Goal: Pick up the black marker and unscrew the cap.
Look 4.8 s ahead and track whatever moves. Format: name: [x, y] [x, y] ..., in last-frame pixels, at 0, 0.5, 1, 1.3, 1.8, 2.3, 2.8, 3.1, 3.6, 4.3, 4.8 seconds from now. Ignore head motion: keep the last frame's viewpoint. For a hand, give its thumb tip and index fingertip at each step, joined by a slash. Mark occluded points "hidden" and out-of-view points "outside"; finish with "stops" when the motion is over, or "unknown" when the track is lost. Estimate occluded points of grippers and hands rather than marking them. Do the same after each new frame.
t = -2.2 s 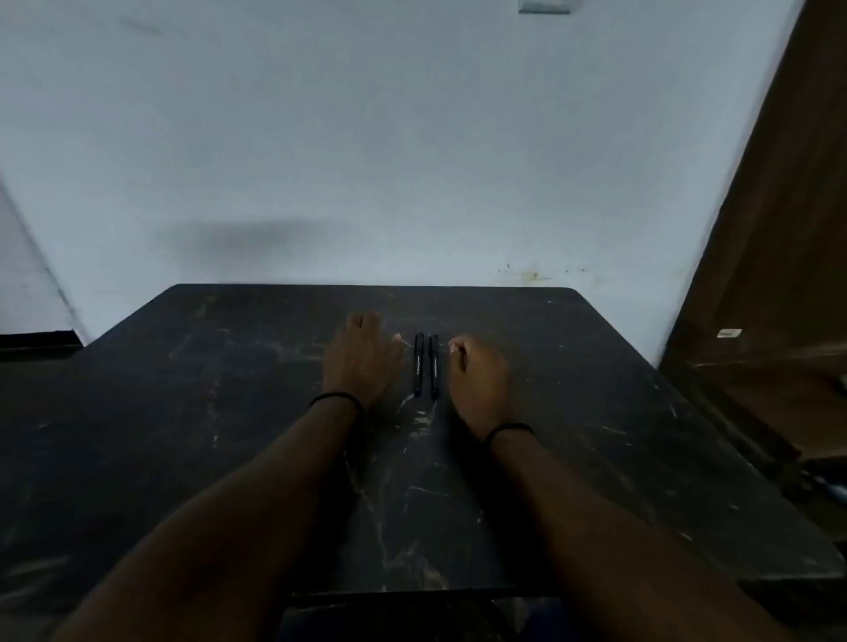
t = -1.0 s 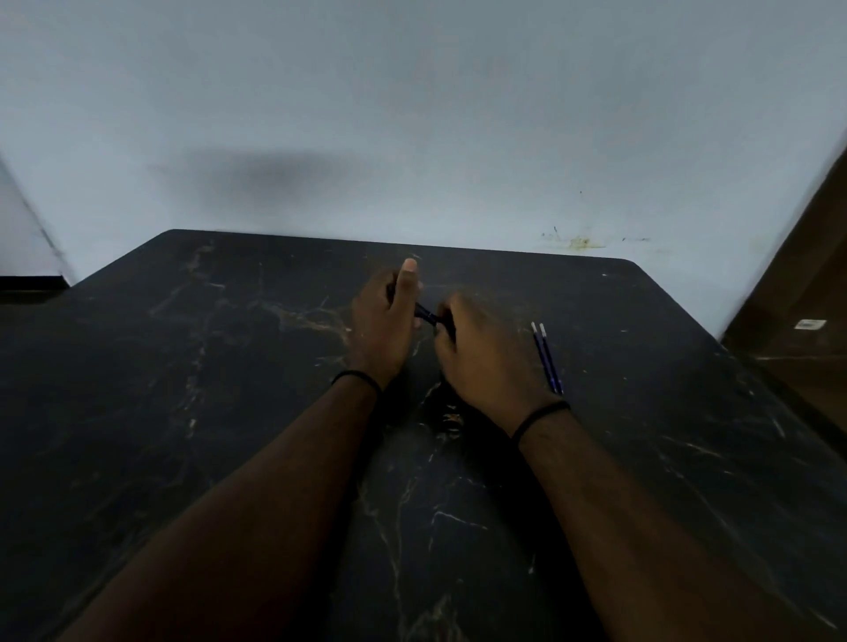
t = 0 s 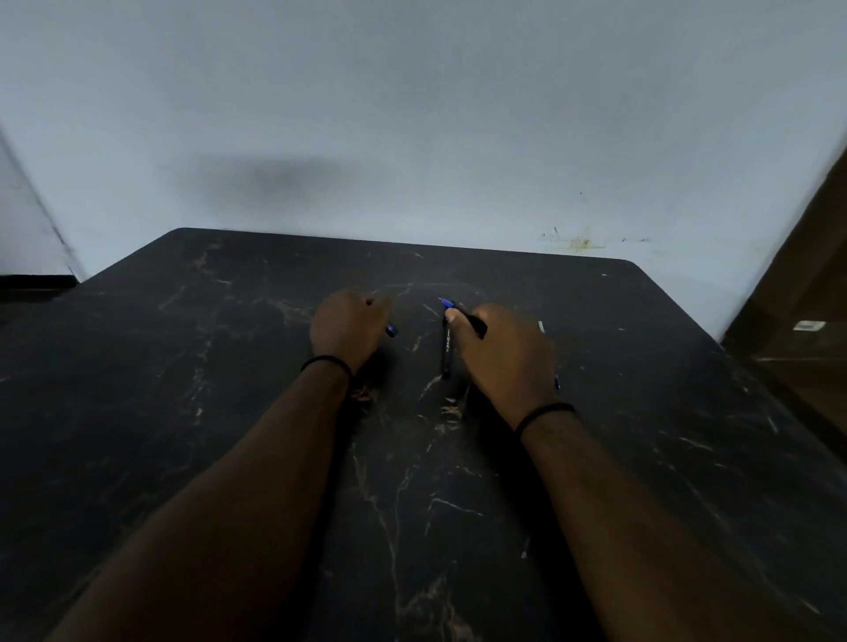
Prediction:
black pen barrel: [475, 323] [480, 319] [455, 332] [458, 338] [452, 336] [460, 329] [458, 334] [459, 339] [462, 341] [462, 342] [456, 331]
black pen grip section with blue tip: [451, 306] [458, 299] [438, 289] [435, 298] [436, 295] [431, 289] stops
left hand: [377, 302]/[374, 330] [387, 281]/[371, 288] [436, 291]/[458, 287] [431, 285]/[456, 281] [429, 285]/[445, 290] [427, 276]/[440, 281] [425, 281]/[433, 285] stops
right hand: [454, 307]/[479, 343] [468, 305]/[478, 334] [451, 303]/[432, 332] [446, 311]/[434, 333] [445, 307]/[441, 335] [453, 302]/[429, 321] [454, 307]/[432, 325] [439, 313]/[446, 313] [441, 313]/[444, 320] [446, 313]/[436, 323] [456, 303]/[436, 322]

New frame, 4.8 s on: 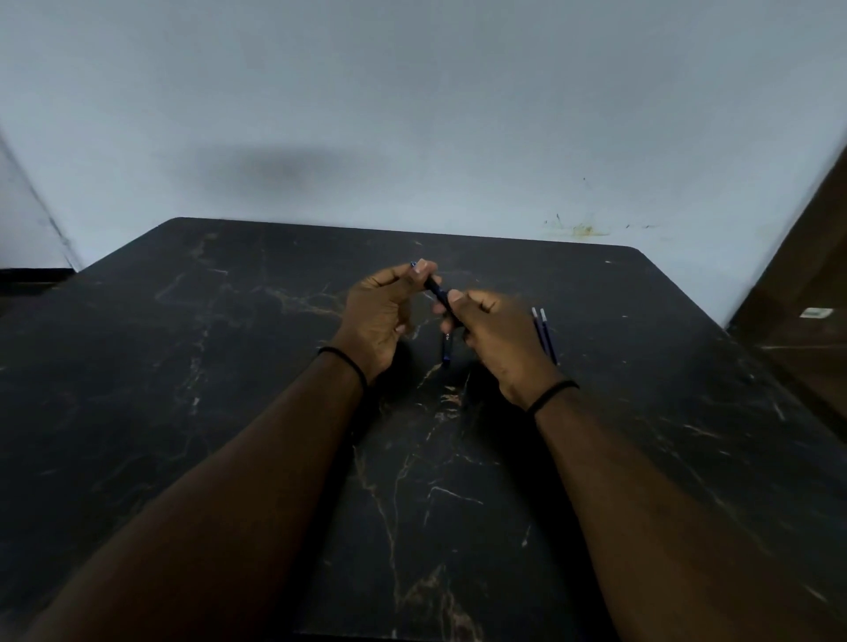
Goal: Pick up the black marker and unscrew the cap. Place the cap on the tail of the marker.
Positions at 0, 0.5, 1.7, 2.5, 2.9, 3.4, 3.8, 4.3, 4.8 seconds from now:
black pen barrel: [457, 318] [458, 316] [462, 321] [459, 326] [469, 318] [478, 313] [482, 309] [482, 298] [461, 288]
black pen grip section with blue tip: [427, 281] [429, 280] [430, 284] [429, 284] [398, 268] [383, 288] [371, 304] [357, 324] [357, 324]
blue ink refill: hidden hidden hidden hidden [426, 292] [446, 287] [459, 285] [509, 251] [557, 226]
left hand: [426, 266]/[434, 271] [424, 269]/[434, 273] [424, 269]/[434, 275] [422, 268]/[432, 276] [390, 253]/[398, 263] [349, 296]/[325, 281] [344, 291]/[327, 282] [488, 316]/[479, 299] [462, 306]/[458, 308]
right hand: [457, 289]/[437, 308] [454, 289]/[437, 310] [439, 309]/[451, 306] [448, 296]/[439, 310] [449, 308]/[445, 316] [455, 301]/[456, 308] [460, 295]/[460, 301] [497, 256]/[502, 257] [558, 224]/[558, 229]

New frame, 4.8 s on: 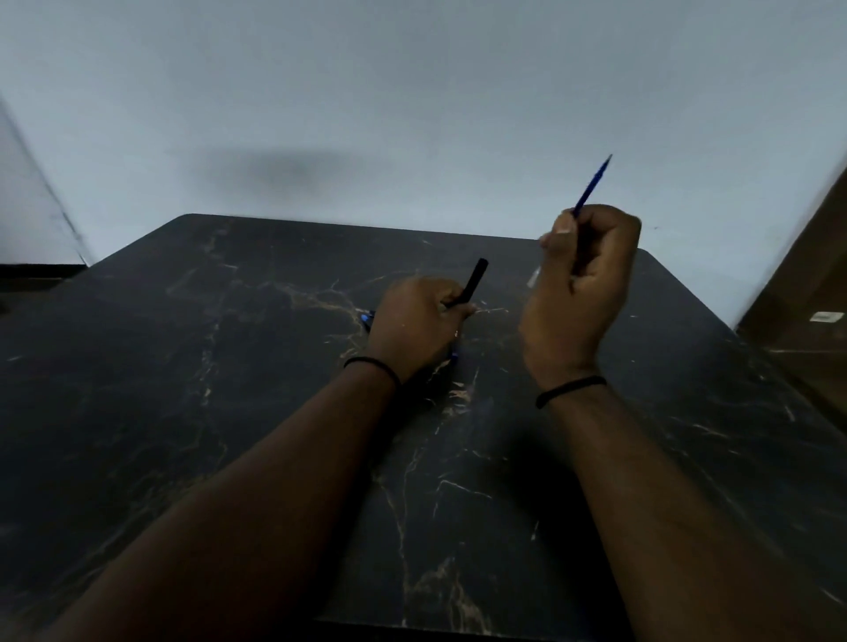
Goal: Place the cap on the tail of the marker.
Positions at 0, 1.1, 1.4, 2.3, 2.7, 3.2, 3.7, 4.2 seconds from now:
blue ink refill: [573, 217] [549, 343] [549, 343] [549, 343] [549, 343] hidden hidden hidden
blue ink refill: [560, 330] [560, 330] [560, 330] [602, 283] [594, 245] [526, 239] [571, 214] [558, 221]
left hand: [471, 302]/[466, 305] [466, 298]/[459, 301] [467, 299]/[459, 304] [465, 300]/[456, 303] [467, 299]/[460, 301] [462, 299]/[447, 312] [464, 299]/[461, 296] [471, 300]/[470, 292]
right hand: [570, 220]/[570, 225] [559, 322]/[566, 339] [560, 322]/[570, 336] [590, 291]/[589, 309] [589, 255]/[597, 241] [526, 257]/[526, 222] [552, 234]/[531, 239] [541, 238]/[517, 242]

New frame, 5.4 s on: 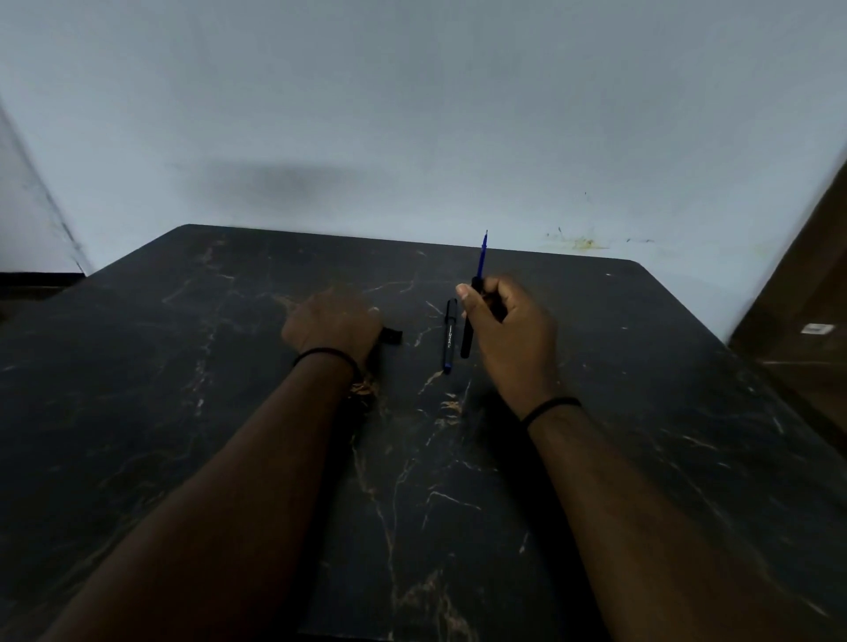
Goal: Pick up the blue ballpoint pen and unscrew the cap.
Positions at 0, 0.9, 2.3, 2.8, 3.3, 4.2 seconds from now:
black pen barrel: [471, 319] [464, 326] [460, 331] [456, 329] [459, 325] [475, 310]
black pen cap: [390, 336] [414, 357] [406, 347] stops
black pen grip section with blue tip: hidden hidden hidden [392, 262] [401, 260] [435, 281]
blue ink refill: [482, 261] [470, 267] [462, 272] [421, 303] [422, 296] hidden
left hand: [373, 304]/[349, 310] [405, 323]/[385, 330] [379, 311]/[368, 321] [383, 254]/[413, 267] [392, 254]/[419, 266] [429, 275]/[433, 282]
right hand: [467, 281]/[468, 298] [455, 292]/[459, 310] [450, 297]/[463, 326] [430, 317]/[439, 338] [434, 310]/[446, 339] [453, 309]/[471, 305]

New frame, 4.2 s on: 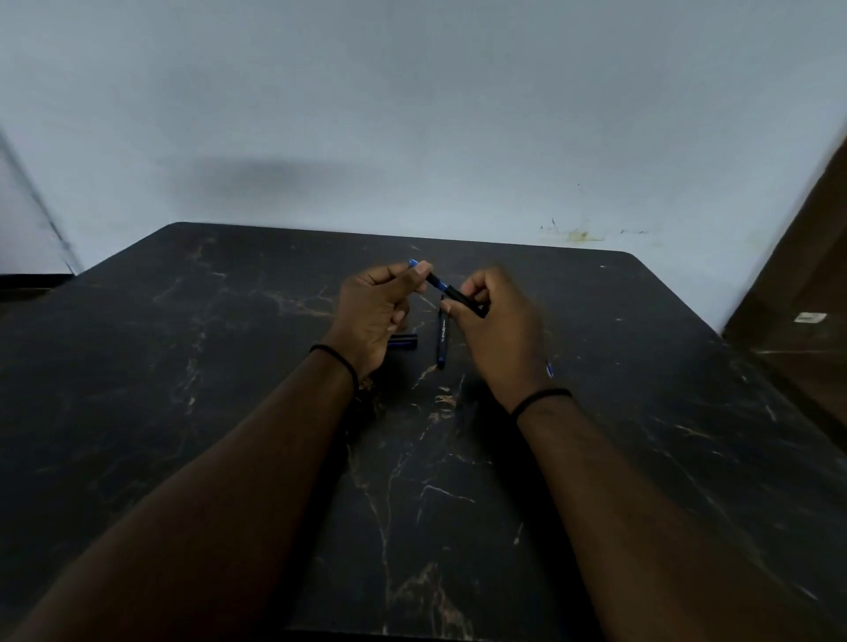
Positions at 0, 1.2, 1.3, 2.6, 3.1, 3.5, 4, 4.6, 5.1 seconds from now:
right hand: [446, 303]/[464, 298] [444, 295]/[446, 300] [439, 301]/[452, 300] [442, 302]/[453, 305] [443, 300]/[449, 306] [444, 302]/[452, 304] [440, 301]/[454, 294] [439, 295]/[446, 306] [441, 310]/[455, 308]

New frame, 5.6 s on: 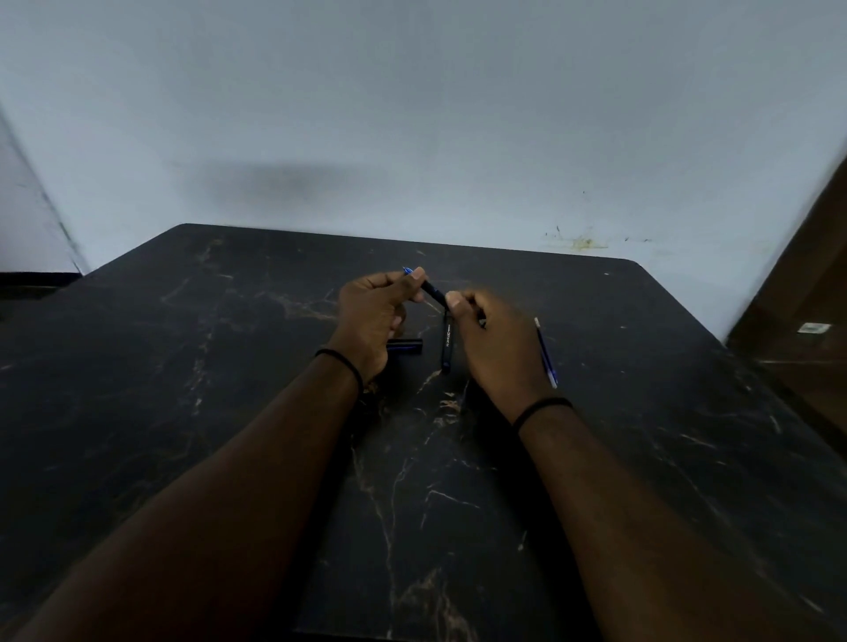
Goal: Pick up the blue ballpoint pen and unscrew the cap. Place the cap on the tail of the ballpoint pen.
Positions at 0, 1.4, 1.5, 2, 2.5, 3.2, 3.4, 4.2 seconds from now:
black pen barrel: [463, 315] [453, 316] [449, 317] [477, 301] [456, 310] stops
black pen cap: [404, 347] [404, 347] [404, 347] [411, 341] [379, 286] [394, 305] [402, 306] [410, 289]
black pen grip section with blue tip: [422, 283] [415, 282] [412, 280] [453, 267] [422, 280] [412, 305] [416, 307] hidden
left hand: [415, 275]/[419, 285] [419, 272]/[422, 287] [415, 270]/[421, 283] [428, 346]/[413, 336] [369, 261]/[389, 272] [389, 270]/[400, 278] [397, 269]/[410, 262] [393, 275]/[402, 270]
right hand: [448, 297]/[452, 313] [439, 316]/[443, 326] [434, 317]/[435, 334] [469, 302]/[469, 316] [450, 312]/[451, 321] [447, 319]/[445, 301] [452, 321]/[444, 304] [453, 301]/[450, 338]

